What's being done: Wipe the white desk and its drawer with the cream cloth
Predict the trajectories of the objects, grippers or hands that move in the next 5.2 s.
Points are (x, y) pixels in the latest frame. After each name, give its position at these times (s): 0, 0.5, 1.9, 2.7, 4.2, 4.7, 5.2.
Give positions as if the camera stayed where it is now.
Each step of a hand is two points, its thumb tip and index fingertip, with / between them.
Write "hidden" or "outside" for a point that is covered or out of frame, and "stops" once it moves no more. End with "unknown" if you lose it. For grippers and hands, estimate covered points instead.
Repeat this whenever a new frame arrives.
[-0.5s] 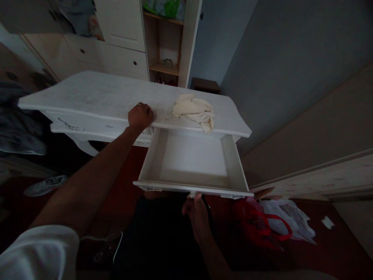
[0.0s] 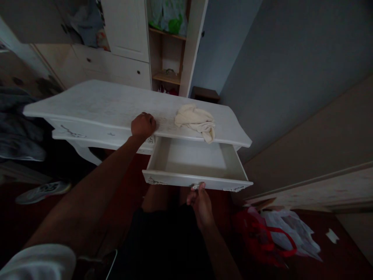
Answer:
cream cloth: (196, 121) (196, 121) (196, 121) (196, 121) (167, 145) (196, 152) (226, 160)
white desk drawer: (197, 164) (196, 154) (196, 147) stops
left hand: (153, 120)/(152, 121) (152, 119)/(152, 121) (152, 119)/(152, 122) (151, 119)/(152, 122) (168, 145)/(157, 140) unknown
right hand: (203, 184)/(191, 190) (200, 158)/(191, 165) (198, 146)/(194, 154) (229, 124)/(227, 128) stops

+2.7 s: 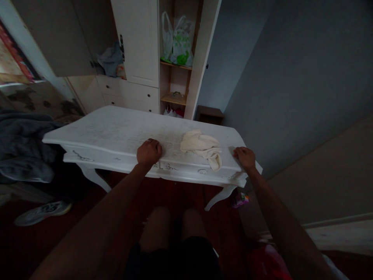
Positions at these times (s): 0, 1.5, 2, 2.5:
cream cloth: (202, 146) (172, 171) (202, 180) (237, 190)
left hand: (158, 145)/(159, 146) (174, 171)/(163, 166) unknown

